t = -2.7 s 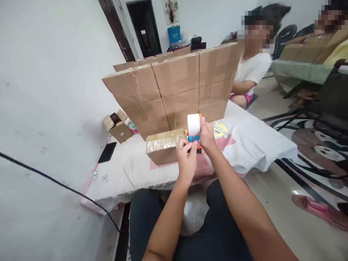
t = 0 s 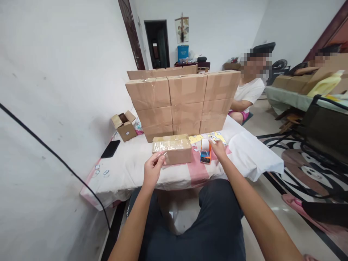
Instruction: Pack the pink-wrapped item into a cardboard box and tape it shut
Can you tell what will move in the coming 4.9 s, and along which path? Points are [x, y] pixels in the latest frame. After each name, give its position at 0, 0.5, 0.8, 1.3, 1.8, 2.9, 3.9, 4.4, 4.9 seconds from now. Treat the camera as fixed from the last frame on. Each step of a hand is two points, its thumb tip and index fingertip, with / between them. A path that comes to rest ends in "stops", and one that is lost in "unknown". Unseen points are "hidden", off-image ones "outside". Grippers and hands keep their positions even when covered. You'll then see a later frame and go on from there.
strip of clear tape: [165, 157] [167, 158] [165, 145] [169, 142] [171, 142] hidden hidden hidden hidden
left hand: [164, 156]/[165, 152] [167, 160]/[167, 158] [165, 153]/[166, 155] [170, 148]/[168, 145] [169, 153]/[169, 148] [179, 164]/[181, 162] [179, 164]/[181, 162] [166, 150]/[165, 147] [153, 146]/[158, 148]
right hand: [207, 139]/[209, 141] [167, 150]/[167, 153] [168, 136]/[169, 137] [169, 137]/[172, 136] [170, 135]/[176, 136] [224, 140]/[224, 141] [220, 139]/[218, 139] [200, 144]/[199, 145] [191, 154]/[192, 155]

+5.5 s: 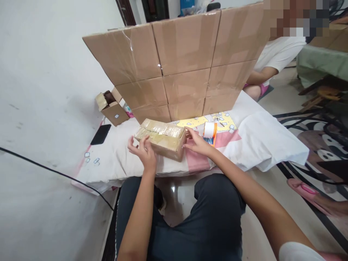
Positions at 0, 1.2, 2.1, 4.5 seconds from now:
small cardboard box: [162, 138] [164, 116] [262, 130] [249, 94]
small cardboard box: [113, 109] [113, 109] [113, 109] [104, 117]
left hand: [150, 142]/[150, 137] [188, 146]/[170, 135] [254, 149]/[264, 131] [179, 172]/[186, 167]
right hand: [182, 146]/[182, 129] [190, 142]/[192, 129] [258, 152]/[296, 144] [106, 122]/[105, 119]

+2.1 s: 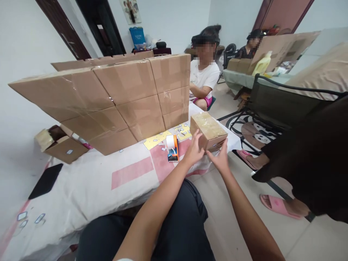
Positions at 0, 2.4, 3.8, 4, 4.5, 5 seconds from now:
small cardboard box: [208, 132] [195, 107] stops
small cardboard box: [61, 145] [38, 160] [113, 153] [120, 150] [112, 153] [114, 155]
pink-wrapped packet: [83, 140] [83, 140] [83, 140] [83, 140] [83, 140] [82, 132]
left hand: [202, 148]/[203, 134] [147, 190]/[154, 183] [100, 157]/[91, 149] [93, 156]/[91, 154] [86, 156]/[93, 153] [94, 139]/[84, 134]
right hand: [207, 150]/[226, 137] [51, 163]/[50, 160] [126, 158]/[131, 149] [137, 142]/[135, 139] [124, 145]/[124, 144] [125, 135]/[123, 133]

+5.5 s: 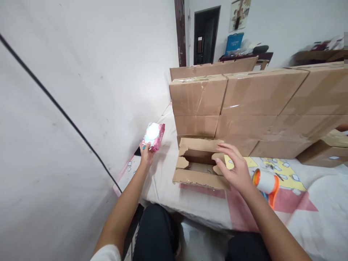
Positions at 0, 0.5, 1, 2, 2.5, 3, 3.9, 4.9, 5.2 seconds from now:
orange and blue tape dispenser: [266, 186] [266, 186] [266, 186] [266, 186] [266, 186] [266, 186] [266, 186] [256, 187] [253, 188]
small cardboard box: [201, 165] [199, 183] [200, 167] [199, 168] [196, 165] [199, 165] [199, 168] [202, 171] [202, 172]
pink-wrapped packet: [153, 136] [184, 158] [200, 153] [199, 156] [191, 162] [197, 166] hidden hidden hidden
left hand: [151, 141]/[148, 139] [175, 151]/[174, 142] [188, 165]/[183, 146] [181, 157]/[182, 149] [178, 155]/[181, 150] [183, 154]/[184, 147] [177, 151]/[183, 152] [209, 171]/[210, 163] [234, 181]/[234, 179]
right hand: [217, 158]/[215, 150] [194, 175]/[181, 142] [209, 164]/[197, 141] [206, 167]/[199, 146] [199, 169]/[188, 159] [220, 145]/[219, 141] [219, 169]/[225, 152] unknown

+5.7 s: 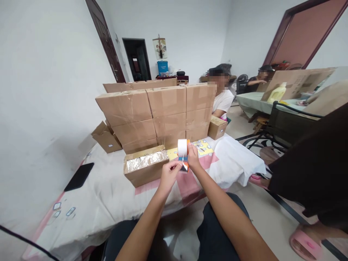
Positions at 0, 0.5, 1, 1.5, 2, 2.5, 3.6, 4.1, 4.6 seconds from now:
orange and blue tape dispenser: [183, 154] [182, 153] [184, 151] [186, 149] [188, 147] [191, 150] [187, 154] stops
strip of clear tape: hidden hidden [187, 167] [190, 173] [187, 171] [170, 172] [152, 157] [146, 160] [147, 159]
left hand: [182, 163]/[184, 165] [183, 164]/[186, 165] [188, 170]/[191, 176] [190, 174]/[193, 179] [187, 173]/[188, 177] [171, 167]/[173, 170] [152, 162]/[147, 155] [141, 165]/[141, 159] [146, 168]/[143, 159]
right hand: [189, 142]/[186, 151] [187, 138]/[186, 148] [192, 135]/[189, 143] [187, 136]/[187, 140] [193, 135]/[189, 139] [196, 132]/[195, 139] [154, 152]/[155, 154] unknown

